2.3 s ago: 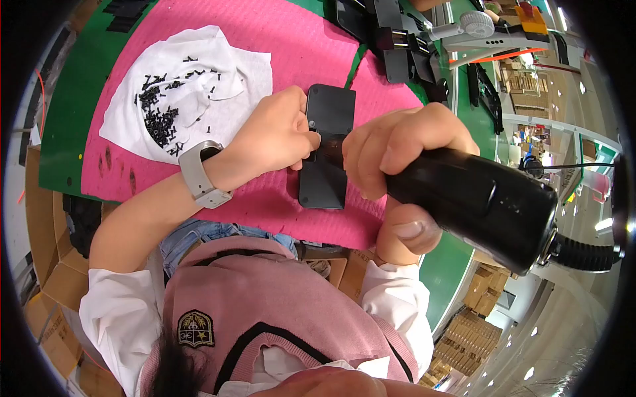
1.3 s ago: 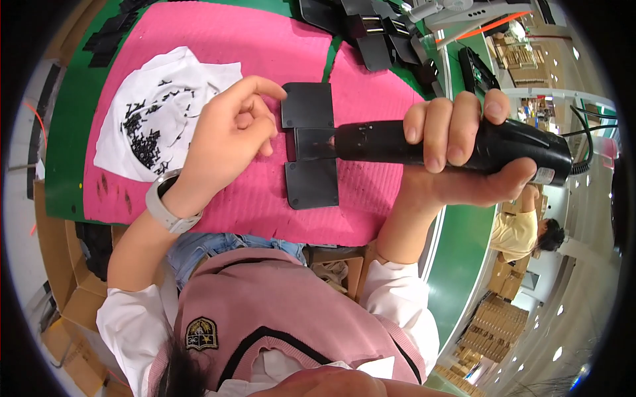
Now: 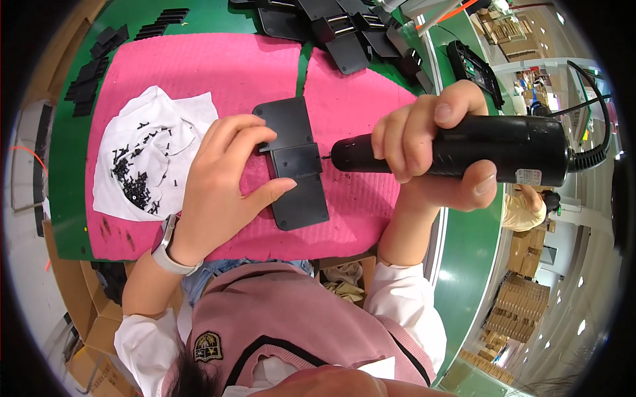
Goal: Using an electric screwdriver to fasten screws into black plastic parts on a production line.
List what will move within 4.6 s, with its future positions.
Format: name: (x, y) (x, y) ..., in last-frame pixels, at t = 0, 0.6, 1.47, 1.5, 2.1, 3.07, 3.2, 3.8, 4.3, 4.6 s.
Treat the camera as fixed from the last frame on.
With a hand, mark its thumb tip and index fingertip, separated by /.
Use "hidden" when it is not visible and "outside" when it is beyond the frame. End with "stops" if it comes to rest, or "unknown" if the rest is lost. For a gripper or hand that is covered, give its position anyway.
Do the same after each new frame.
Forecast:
black electric screwdriver: (452, 150) (444, 141) (430, 146) (431, 142) (442, 149) stops
black plastic winged base: (292, 163) (292, 165) (128, 162) (77, 177) hidden hidden hidden hidden hidden hidden
black plastic winged base: (337, 32) (337, 32) (337, 32) (337, 32) (324, 16) (80, 253) (88, 264) (81, 203) (227, 165) (286, 167)
small black plastic cover plate: hidden hidden hidden hidden hidden (77, 99) (93, 80) (89, 148) (223, 151) (288, 166)
left hand: (286, 183)/(272, 138) (278, 184)/(277, 152) (128, 172)/(114, 147) (67, 174)/(62, 160) (78, 301)/(80, 298) (76, 253)/(69, 220) (82, 264)/(77, 237) (78, 211)/(81, 171) (224, 159)/(232, 127) (136, 154)/(130, 147)
right hand: (509, 191)/(454, 107) (426, 166)/(401, 111) (411, 135)/(435, 113) (415, 136)/(440, 117) (330, 46)/(353, 10) (98, 63)/(67, 78) (115, 58)/(85, 71) (113, 109)/(108, 100) (247, 143)/(252, 69) (304, 155)/(311, 107)

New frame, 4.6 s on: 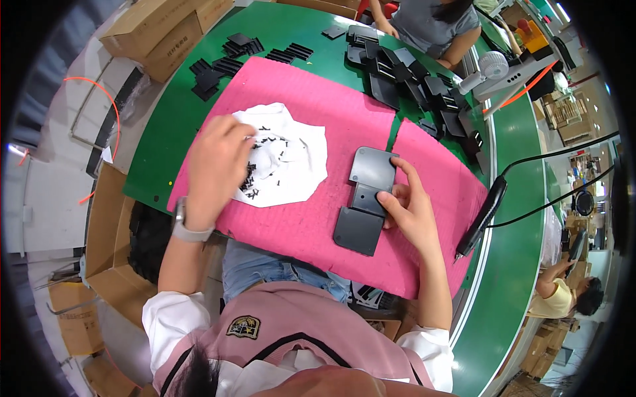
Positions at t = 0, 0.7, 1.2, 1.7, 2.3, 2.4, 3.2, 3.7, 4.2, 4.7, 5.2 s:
black electric screwdriver: (482, 216) (482, 216) (492, 188) (502, 190) (499, 197) (496, 196) (479, 184) (479, 205) (459, 201) (469, 204) (468, 213)
small black screw: hidden hidden hidden (370, 178) (419, 197) (419, 196) hidden hidden hidden hidden hidden
left hand: (254, 146)/(251, 138) (226, 131)/(223, 131) (303, 131)/(312, 141) (366, 174)/(367, 179) (359, 167)/(350, 158) (360, 170)/(350, 165) (361, 190)/(355, 171) (356, 168)/(347, 159) (362, 161)/(377, 181) (359, 171)/(363, 185) (361, 177)/(365, 191)
right hand: (381, 196)/(393, 162) (482, 212)/(504, 212) (489, 192)/(492, 165) (547, 239)/(534, 162) (524, 223)/(492, 167) (508, 222)/(477, 166) (451, 197)/(446, 174) (502, 237)/(482, 182) (503, 239)/(479, 184) (525, 248)/(508, 195) (519, 257)/(503, 202)

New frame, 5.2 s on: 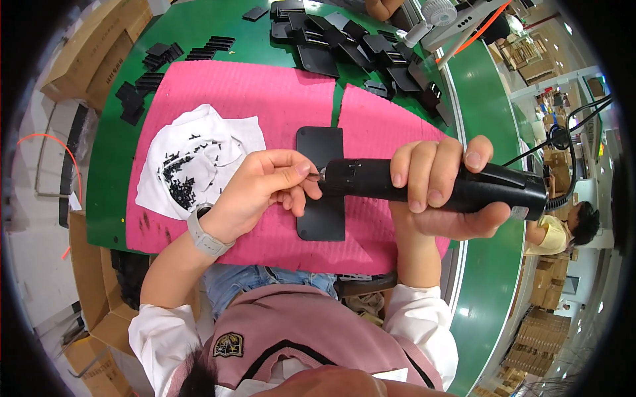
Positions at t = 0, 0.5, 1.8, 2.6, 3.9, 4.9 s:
black electric screwdriver: (434, 184) (431, 164) (400, 138) (449, 173) stops
black plastic winged base: (320, 185) (320, 185) (316, 186) (312, 188) (109, 266) hidden
black plastic winged base: hidden hidden hidden (287, 29) (288, 17) (137, 111)
left hand: (304, 162)/(313, 175) (238, 148)/(235, 141) (308, 174)/(300, 167) (304, 219)/(290, 163) (95, 273)/(100, 275) (120, 108)/(134, 95)
right hand: (509, 225)/(478, 163) (478, 189)/(413, 122) (365, 179)/(347, 126) (444, 160)/(461, 145) (282, 50)/(299, 17) (227, 45)/(239, 34)

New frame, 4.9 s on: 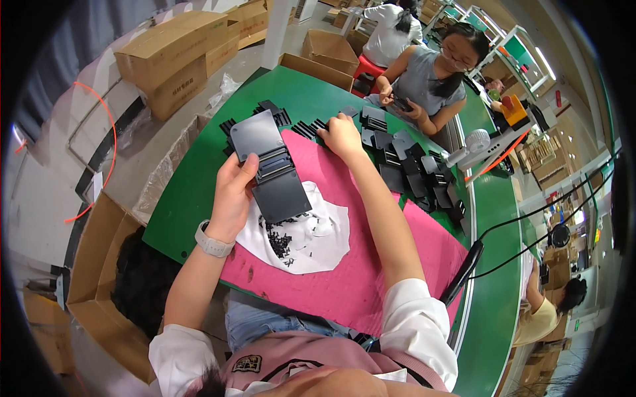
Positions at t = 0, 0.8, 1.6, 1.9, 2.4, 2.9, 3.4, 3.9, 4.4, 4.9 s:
black electric screwdriver: (462, 273) (462, 273) (462, 273) (462, 273) (462, 273) (476, 253) (488, 265) (480, 266) (482, 256) (474, 253)
black plastic winged base: (270, 166) (296, 202) (379, 254) (378, 260) stops
small black plastic cover plate: (322, 133) (321, 188) (382, 250) (384, 257) stops
small black screw: hidden hidden hidden hidden hidden hidden (384, 247) (384, 253) (422, 269) hidden
left hand: (253, 153)/(263, 148) (290, 183)/(298, 181) (272, 225)/(275, 215) (275, 226)/(275, 219) (271, 195)/(265, 202) (330, 213)/(325, 221) (381, 248)/(382, 244) (380, 253)/(381, 249) (364, 253)/(365, 234) (372, 253)/(369, 237)
right hand: (320, 132)/(331, 126) (323, 209)/(327, 195) (385, 267)/(390, 253) (386, 272)/(388, 258) (468, 265)/(480, 271) (491, 247)/(475, 223) (518, 296)/(511, 248) (510, 291)/(501, 252) (496, 263)/(479, 233) (455, 258)/(451, 237)

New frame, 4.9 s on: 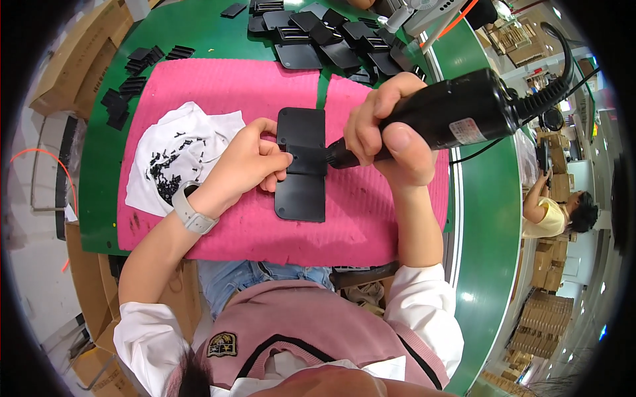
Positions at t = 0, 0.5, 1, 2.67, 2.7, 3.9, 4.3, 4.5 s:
black electric screwdriver: (427, 119) (420, 111) (434, 135) (378, 105) (374, 103) (433, 152) stops
black plastic winged base: (300, 165) (301, 165) (300, 164) (302, 166) (301, 166) (310, 173) (216, 173) (91, 201)
left hand: (290, 157)/(286, 137) (289, 158)/(284, 139) (274, 152)/(281, 135) (290, 160)/(281, 151) (289, 160)/(280, 152) (277, 185)/(288, 151) (200, 180)/(203, 147) (72, 215)/(76, 196)
right hand: (392, 136)/(381, 101) (369, 125)/(367, 108) (494, 141)/(456, 90) (304, 135)/(316, 103) (303, 135)/(314, 103) (317, 184)/(310, 144) (254, 195)/(253, 181) (235, 140)/(220, 109)

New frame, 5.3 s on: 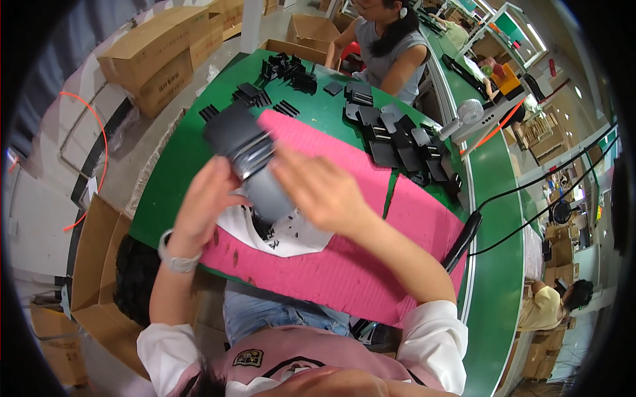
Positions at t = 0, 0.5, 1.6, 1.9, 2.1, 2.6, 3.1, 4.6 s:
black electric screwdriver: (461, 242) (461, 242) (461, 242) (461, 242) (461, 242) (461, 242) (461, 242) (479, 229)
black plastic winged base: (250, 162) (240, 144) (280, 184) (290, 194) (354, 209) (374, 236) stops
small black plastic cover plate: (286, 109) (287, 109) (288, 178) (293, 190) (358, 203) (380, 233) (376, 234) hidden
left hand: (218, 159)/(233, 149) (225, 136)/(235, 123) (267, 169)/(281, 165) (281, 181)/(290, 175) (262, 190)/(264, 179) (274, 202)/(275, 194) (266, 190)/(265, 187) (374, 245)/(372, 241)
right hand: (305, 179)/(289, 155) (285, 114)/(297, 107) (299, 195)/(300, 181) (302, 206)/(303, 188) (361, 217)/(364, 201) (383, 247)/(384, 234) (416, 244)/(421, 228) (498, 228)/(483, 198)

